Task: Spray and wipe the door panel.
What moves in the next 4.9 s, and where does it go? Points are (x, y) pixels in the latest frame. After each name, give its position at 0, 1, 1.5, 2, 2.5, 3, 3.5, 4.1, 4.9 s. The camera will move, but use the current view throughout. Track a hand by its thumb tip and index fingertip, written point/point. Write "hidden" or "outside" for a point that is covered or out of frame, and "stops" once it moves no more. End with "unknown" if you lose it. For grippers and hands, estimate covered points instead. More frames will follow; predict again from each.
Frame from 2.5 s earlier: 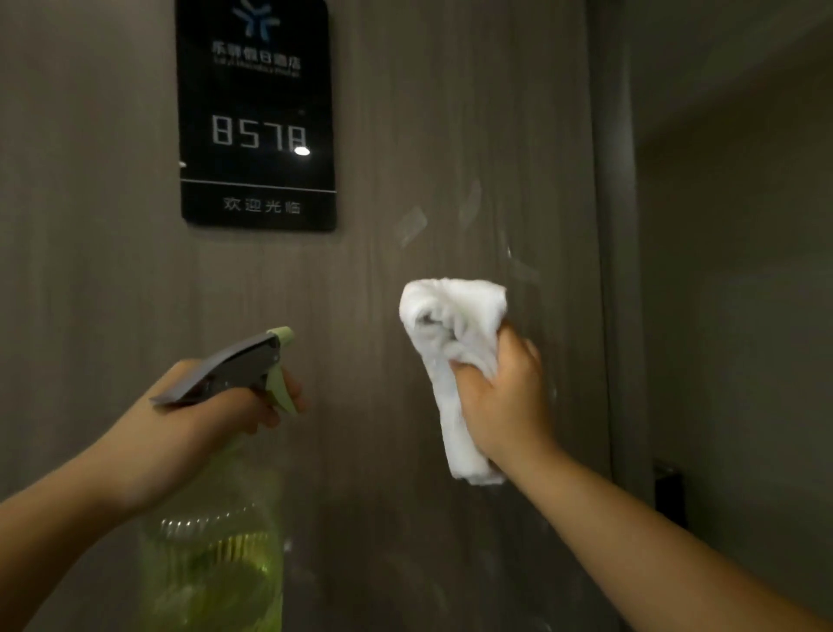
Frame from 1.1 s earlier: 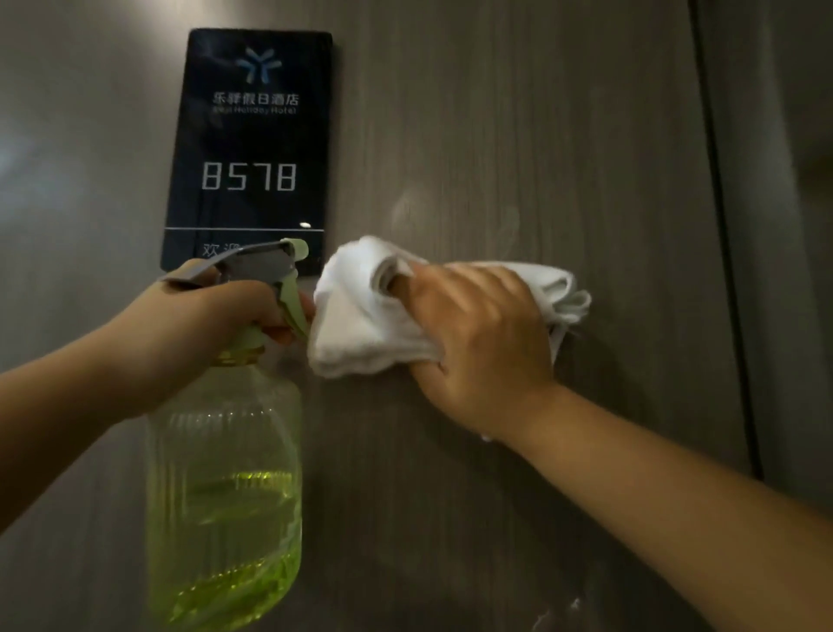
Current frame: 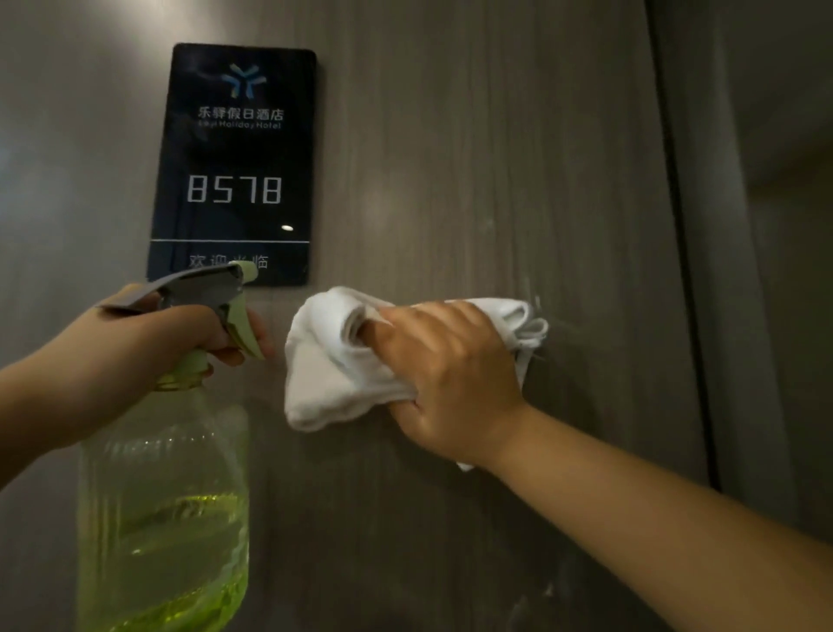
green spray bottle: (169, 469) (366, 469) (360, 428) (333, 451) (326, 448) (340, 492) (353, 498) (356, 597) outside
white cloth: (384, 354) (608, 213) (508, 234) (515, 295) (502, 217) (515, 352) (576, 238) (590, 324) (530, 319)
left hand: (232, 348)/(259, 343) (411, 375)/(447, 411) (385, 327)/(430, 348) (410, 325)/(428, 345) (367, 340)/(413, 352) (409, 338)/(434, 356) (416, 360)/(433, 364) (445, 476)/(467, 440) (386, 526)/(424, 475)
right hand: (378, 370)/(370, 309) (613, 181)/(615, 187) (507, 243)/(509, 210) (523, 295)/(516, 263) (503, 223)/(504, 193) (523, 369)/(516, 314) (578, 243)/(587, 231) (596, 316)/(601, 313) (530, 336)/(538, 300)

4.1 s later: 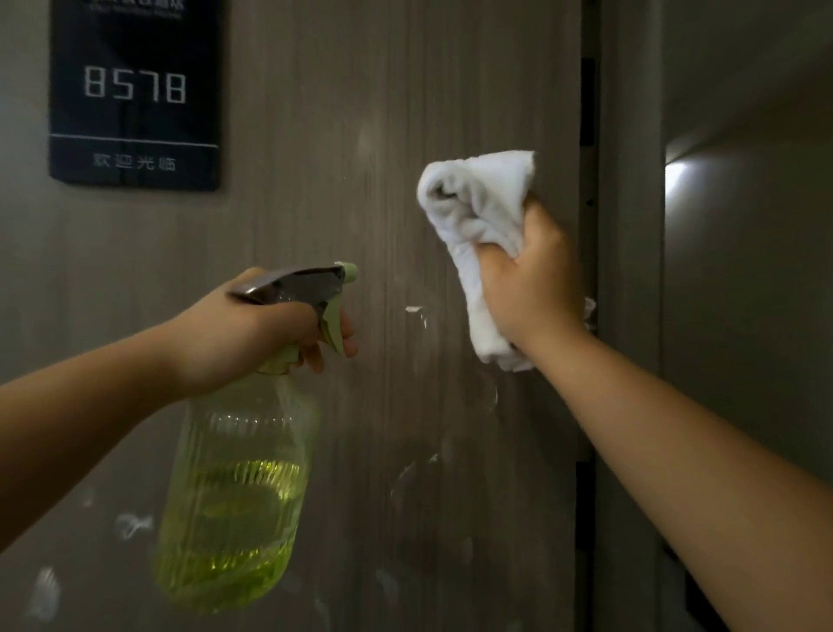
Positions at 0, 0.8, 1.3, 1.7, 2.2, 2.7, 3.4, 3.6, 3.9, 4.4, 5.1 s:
green spray bottle: (245, 443) (223, 492) (206, 492) (185, 506) (204, 498) (152, 536) (126, 488) (97, 465) (25, 487) (25, 517) (64, 545)
white cloth: (476, 235) (429, 231) (406, 367) (442, 207) (407, 372) (449, 344) (337, 215) (298, 281) (277, 371) (312, 185) (250, 419)
left hand: (330, 356)/(357, 332) (274, 393)/(313, 357) (248, 390)/(297, 374) (234, 396)/(287, 366) (247, 397)/(286, 371) (225, 418)/(236, 415) (194, 404)/(142, 426) (126, 363)/(161, 349) (43, 436)/(143, 360) (57, 408)/(120, 384) (86, 453)/(120, 443)
right hand: (483, 228)/(486, 224) (427, 247)/(438, 213) (409, 378)/(417, 327) (450, 214)/(455, 193) (414, 390)/(419, 337) (449, 338)/(458, 349) (333, 223)/(345, 199) (302, 296)/(310, 251) (280, 382)/(287, 328) (302, 186)/(324, 166) (257, 427)/(248, 371)

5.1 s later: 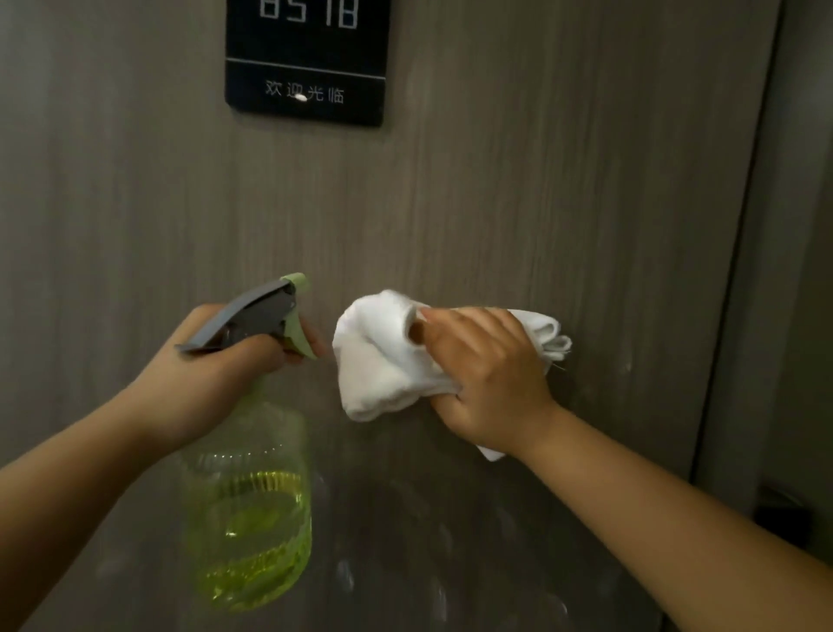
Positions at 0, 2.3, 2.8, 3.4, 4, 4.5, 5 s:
green spray bottle: (247, 453) (429, 555) (419, 582) (406, 618) outside outside outside
white cloth: (416, 358) hidden (559, 383) (554, 481) (614, 480) (491, 426) (408, 555)
left hand: (261, 376)/(279, 370) (452, 463)/(425, 429) unknown

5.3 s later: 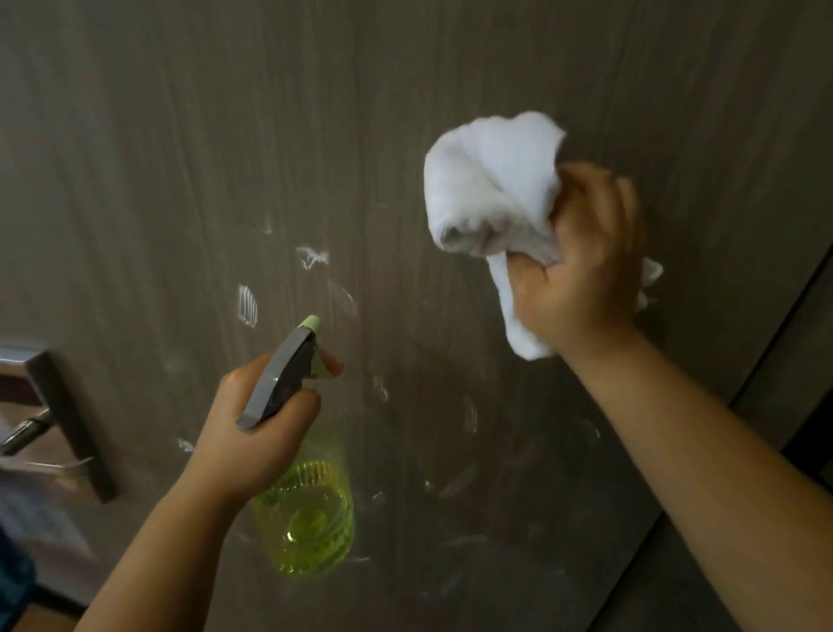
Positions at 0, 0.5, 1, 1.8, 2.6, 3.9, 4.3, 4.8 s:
green spray bottle: (302, 459) (282, 432) (258, 443) (236, 429) (89, 489) (128, 525) (129, 495) (170, 493)
white cloth: (510, 215) (411, 329) (458, 239) (382, 297) (204, 415) (260, 450) (414, 363) (425, 278)
left hand: (316, 393)/(346, 365) (298, 373)/(322, 369) (278, 385)/(306, 362) (248, 347)/(246, 286) (112, 376)/(172, 356) (187, 412)/(244, 307) (216, 356)/(232, 348) (211, 383)/(237, 381)
right hand: (508, 223)/(534, 183) (419, 348)/(420, 303) (468, 249)/(481, 197) (378, 289)/(397, 260) (216, 366)/(261, 315) (211, 383)/(248, 342) (407, 285)/(442, 273) (427, 187)/(482, 172)

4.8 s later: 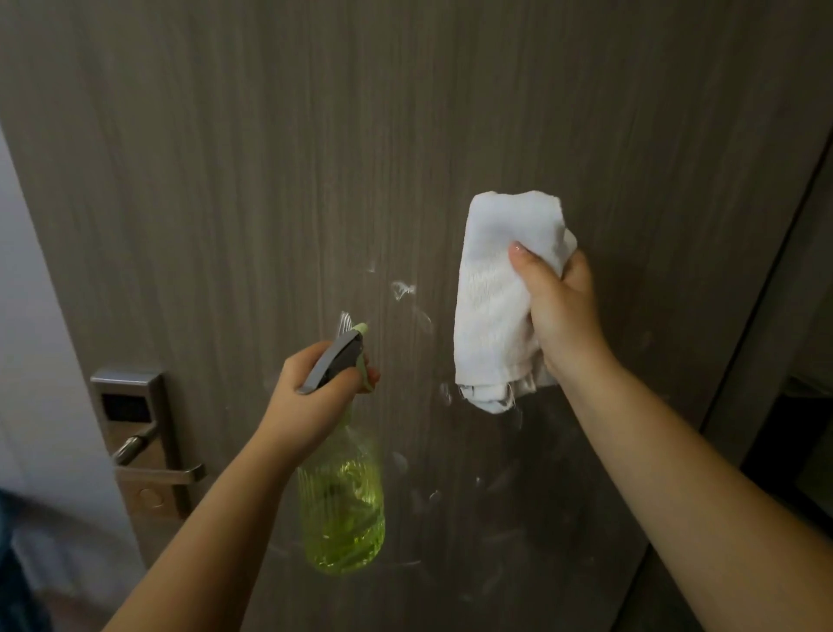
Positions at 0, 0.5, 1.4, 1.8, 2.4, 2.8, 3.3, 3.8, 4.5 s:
green spray bottle: (338, 459) (317, 420) (281, 422) (290, 432) (269, 491) (263, 499) (222, 491) (224, 493) (233, 493)
white cloth: (505, 300) (425, 220) (435, 185) (438, 347) (473, 312) (376, 255) (362, 351) (349, 301) (365, 380)
left hand: (362, 377)/(375, 377) (342, 348)/(347, 336) (295, 354)/(313, 338) (303, 367)/(322, 353) (315, 408)/(328, 406) (293, 420)/(309, 409) (241, 418)/(256, 399) (244, 422)/(260, 406) (254, 427)/(267, 415)
right hand: (515, 240)/(541, 228) (399, 223)/(399, 165) (420, 200)/(403, 143) (407, 368)/(384, 342) (476, 331)/(486, 287) (373, 275)/(371, 207) (324, 364)/(306, 339) (344, 311)/(326, 267) (340, 396)/(315, 380)

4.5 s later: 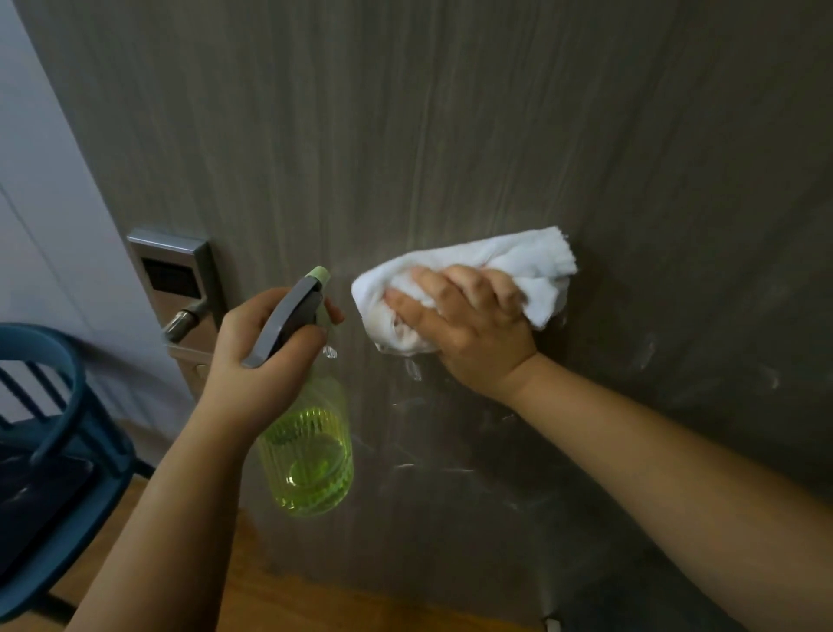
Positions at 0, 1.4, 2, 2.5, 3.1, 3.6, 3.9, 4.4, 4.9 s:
green spray bottle: (303, 407) (509, 487) (478, 431) (481, 434) (492, 428) (577, 468) (665, 486) (751, 453) (770, 426)
white cloth: (462, 284) (806, 326) (634, 281) (623, 308) (601, 345) (742, 341) outside outside outside
left hand: (327, 328)/(344, 316) (568, 415)/(549, 410) (489, 352)/(511, 339) (492, 354)/(510, 342) (505, 353)/(520, 341) (603, 394)/(624, 388) (715, 413)/(726, 415) (820, 388)/(787, 378) (810, 348)/(832, 339)
right hand: (428, 300)/(398, 276) (773, 326)/(812, 285) (557, 293)/(577, 245) (596, 300)/(592, 260) (568, 350)/(542, 324) (737, 357)/(764, 308) outside outside outside

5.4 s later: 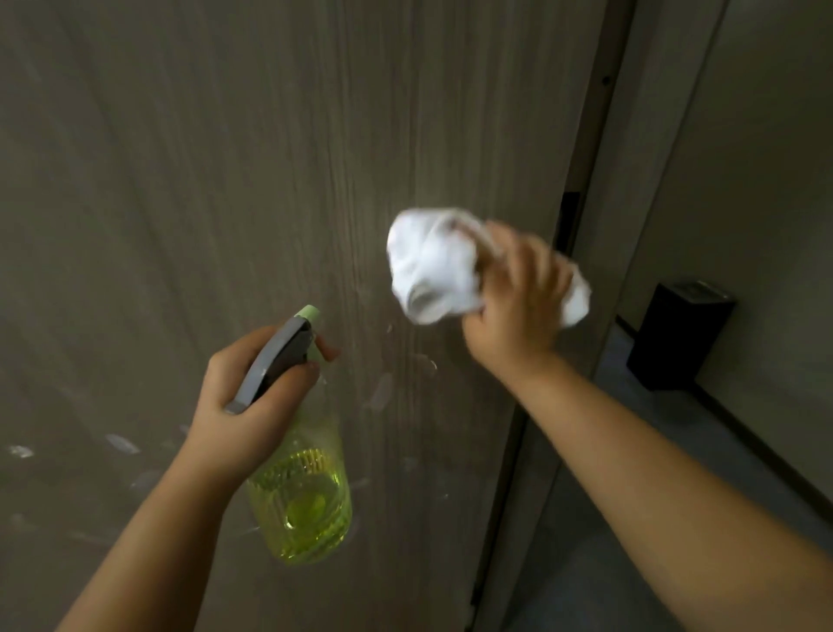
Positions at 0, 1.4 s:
green spray bottle: (297, 446) (325, 507)
white cloth: (466, 267) (547, 357)
left hand: (317, 367)/(338, 354) (380, 425)/(389, 418)
right hand: (469, 272)/(476, 224) (529, 355)/(548, 337)

